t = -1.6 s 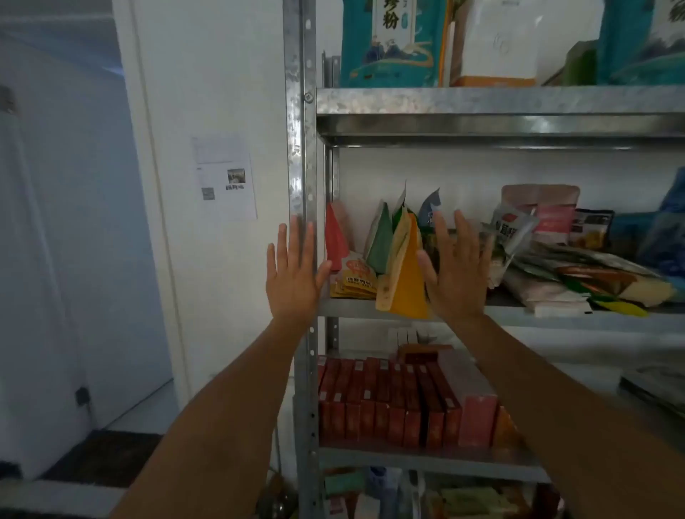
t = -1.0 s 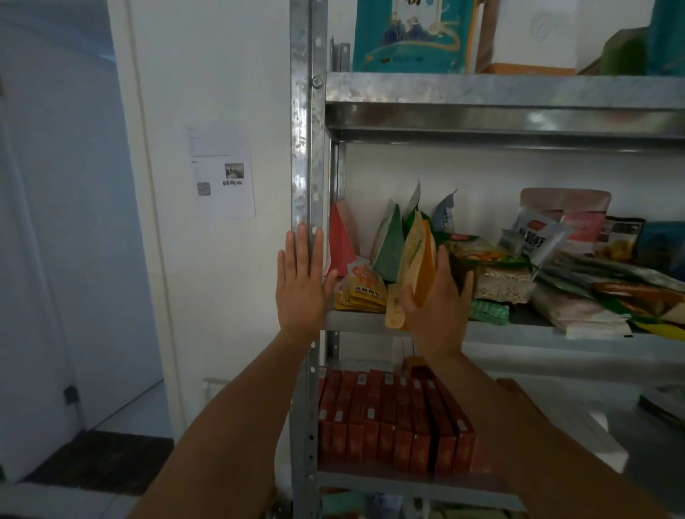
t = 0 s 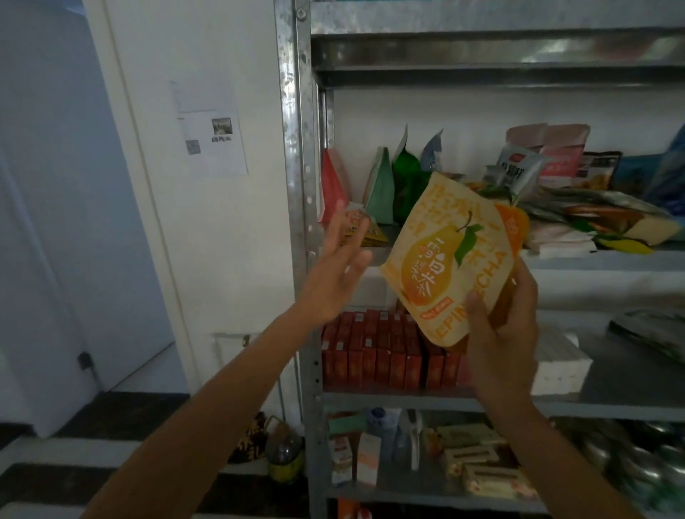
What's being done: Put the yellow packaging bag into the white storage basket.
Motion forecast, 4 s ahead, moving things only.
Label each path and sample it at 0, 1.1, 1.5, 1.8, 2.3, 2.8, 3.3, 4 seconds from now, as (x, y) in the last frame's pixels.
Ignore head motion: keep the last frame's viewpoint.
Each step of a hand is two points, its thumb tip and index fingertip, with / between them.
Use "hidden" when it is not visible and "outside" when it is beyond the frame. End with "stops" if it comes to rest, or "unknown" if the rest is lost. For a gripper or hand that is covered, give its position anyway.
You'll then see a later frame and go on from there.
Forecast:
large yellow pear tea bag: (454, 260) (419, 379) (448, 362) (433, 368) (409, 374) (395, 364) (400, 371) (512, 391)
left hand: (369, 248)/(361, 215) (394, 346)/(403, 363) (385, 338)/(419, 361) unknown
right hand: (472, 287)/(505, 249) (451, 370)/(440, 399) unknown

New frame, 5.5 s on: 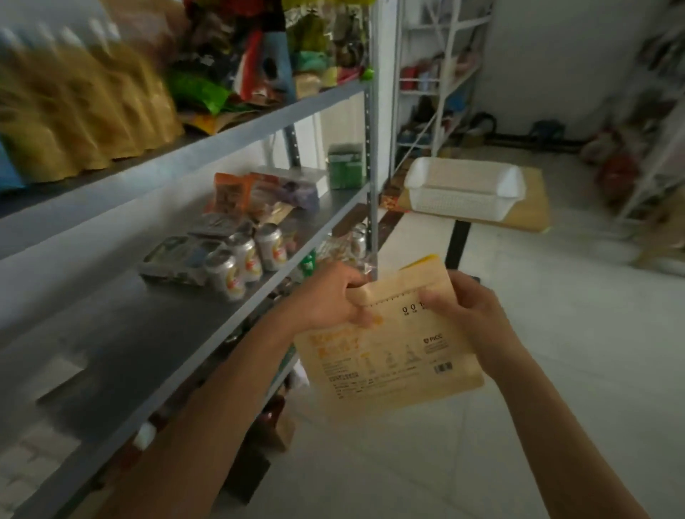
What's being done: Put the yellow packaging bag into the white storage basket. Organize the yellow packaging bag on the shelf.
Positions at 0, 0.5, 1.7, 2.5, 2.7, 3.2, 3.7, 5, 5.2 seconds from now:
large yellow pear tea bag: (387, 342) (450, 240) (486, 148) (474, 187) (474, 187) (472, 179) hidden hidden hidden
left hand: (376, 323)/(380, 305) (426, 227)/(421, 220) (470, 139)/(472, 139) (460, 176)/(461, 179) (461, 175)/(461, 178) (428, 185)/(416, 178) (354, 255)/(321, 248) unknown
right hand: (423, 291)/(419, 284) (480, 205)/(477, 210) (502, 148)/(504, 145) (493, 182)/(491, 182) (494, 182)/(490, 182) (489, 184)/(488, 170) (390, 220)/(373, 220) unknown

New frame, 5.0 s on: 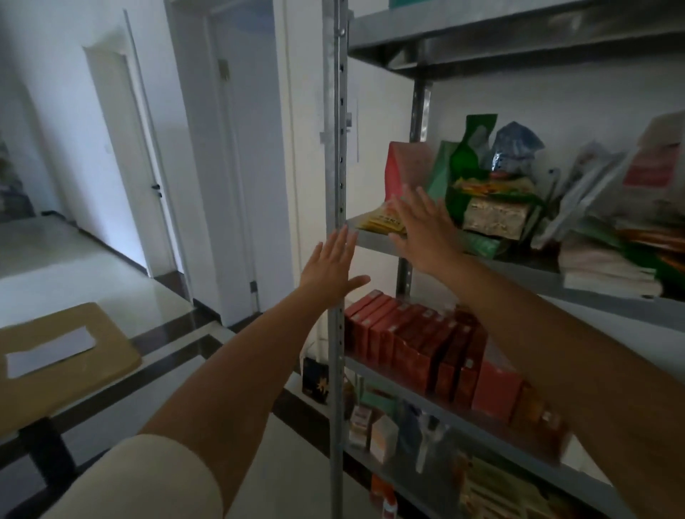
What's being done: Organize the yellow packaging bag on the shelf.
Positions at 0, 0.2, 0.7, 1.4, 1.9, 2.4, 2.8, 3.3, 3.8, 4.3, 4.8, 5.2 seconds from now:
yellow and white goji juice pouch: (384, 218) (384, 218) (393, 212) (379, 189) (386, 255) (372, 291) (383, 288) (358, 283) (379, 270) (367, 244) (377, 228) (408, 232)
left hand: (369, 274)/(351, 228) (382, 266)/(369, 220) (384, 263)/(375, 227) (360, 192)/(388, 196) (397, 248)/(406, 248) (385, 256)/(389, 271) (378, 261)/(393, 279) (369, 272)/(379, 269) (372, 258)/(386, 256) (364, 230)/(379, 227) (396, 213)/(391, 212) (388, 216)/(397, 221)
right hand: (391, 231)/(393, 192) (399, 217)/(399, 192) (396, 216)/(411, 231) (403, 208)/(402, 208) (383, 275)/(385, 271) (361, 317)/(359, 312) (390, 322)/(388, 316) (374, 315)/(369, 279) (389, 282)/(393, 272) (403, 276)/(371, 273) (385, 259)/(378, 236) (421, 251)/(421, 250)

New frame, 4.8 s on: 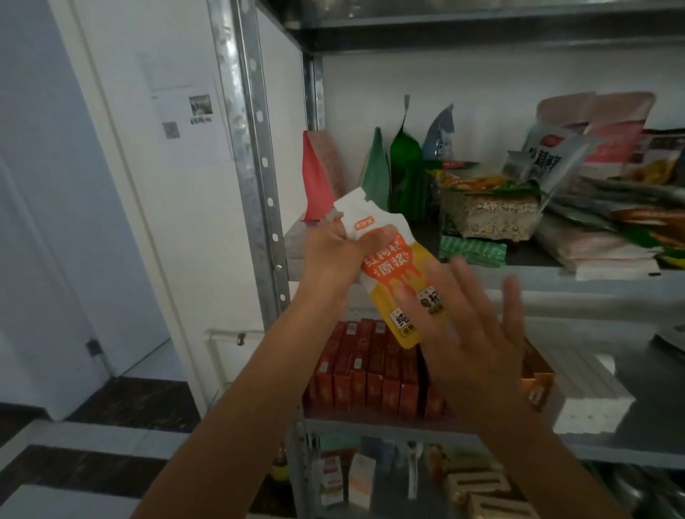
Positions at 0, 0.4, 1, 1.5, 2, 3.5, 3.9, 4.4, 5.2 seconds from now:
yellow and white goji juice pouch: (392, 265) (400, 253) (407, 237) hidden hidden hidden (409, 239) hidden hidden
yellow and white goji juice pouch: (343, 230) (343, 230) (352, 240) (359, 267) (382, 290) (395, 273) (353, 234) (384, 223) (399, 240)
left hand: (390, 233)/(382, 232) (353, 234)/(361, 236) (347, 259)/(356, 232) (355, 264)/(342, 238) (401, 348)/(371, 287) (402, 327)/(370, 283) (333, 280)/(348, 268) (366, 277)/(383, 257) (359, 258)/(347, 256)
right hand: (413, 308)/(409, 280) (420, 274)/(415, 272) (407, 310)/(410, 258) (400, 249)/(397, 214) (396, 260)/(393, 247) (404, 247)/(393, 249) (367, 301)/(371, 231) (403, 285)/(385, 237) (409, 257)/(397, 212)

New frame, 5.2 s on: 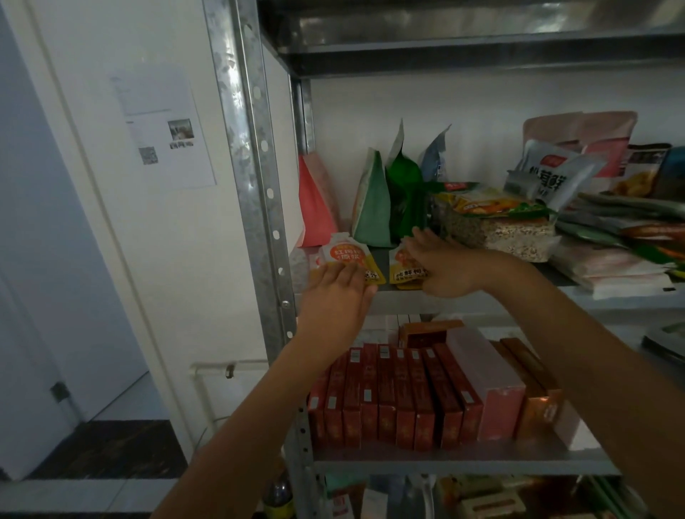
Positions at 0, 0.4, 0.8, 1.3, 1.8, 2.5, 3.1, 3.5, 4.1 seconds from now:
yellow and white goji juice pouch: (349, 259) (356, 258) (370, 265) (452, 348) hidden hidden (640, 349) outside outside
left hand: (371, 287)/(355, 284) (369, 300)/(354, 282) (341, 288)/(363, 252) (378, 318)/(385, 291) (386, 344)/(341, 290) (396, 360)/(415, 359) (404, 328)/(419, 314) (419, 323)/(402, 297) (424, 306)/(441, 308)
right hand: (422, 284)/(404, 236) (384, 299)/(398, 253) (382, 288)/(394, 228) (407, 271)/(403, 241) (421, 289)/(407, 278) (419, 293)/(421, 230) (446, 236)/(458, 204) (443, 332)/(452, 316) (455, 352)/(435, 313)

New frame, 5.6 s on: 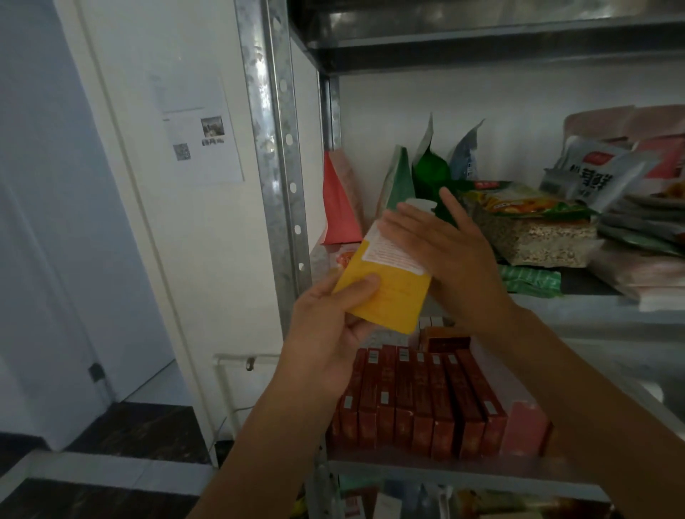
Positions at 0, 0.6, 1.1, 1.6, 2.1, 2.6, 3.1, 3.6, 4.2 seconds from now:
yellow and white goji juice pouch: (390, 270) (416, 269) (407, 268) (418, 271) (420, 246) (426, 258) (415, 265) hidden hidden
yellow and white goji juice pouch: (345, 258) (345, 258) (345, 258) (345, 258) (345, 258) (345, 258) (368, 263) (409, 281) (411, 278)
left hand: (378, 279)/(378, 259) (455, 327)/(387, 254) (382, 292)/(401, 308) (443, 311)/(395, 237) (387, 298)/(405, 255) (434, 290)/(420, 283) (339, 306)/(351, 279) (386, 286)/(395, 292) (386, 347)/(364, 296)
right hand: (393, 249)/(383, 212) (425, 245)/(402, 227) (413, 243)/(410, 159) (418, 232)/(420, 184) (421, 225)/(435, 183) (436, 260)/(443, 282) (430, 269)/(427, 269) (410, 268)/(392, 240) (408, 251)/(395, 247)

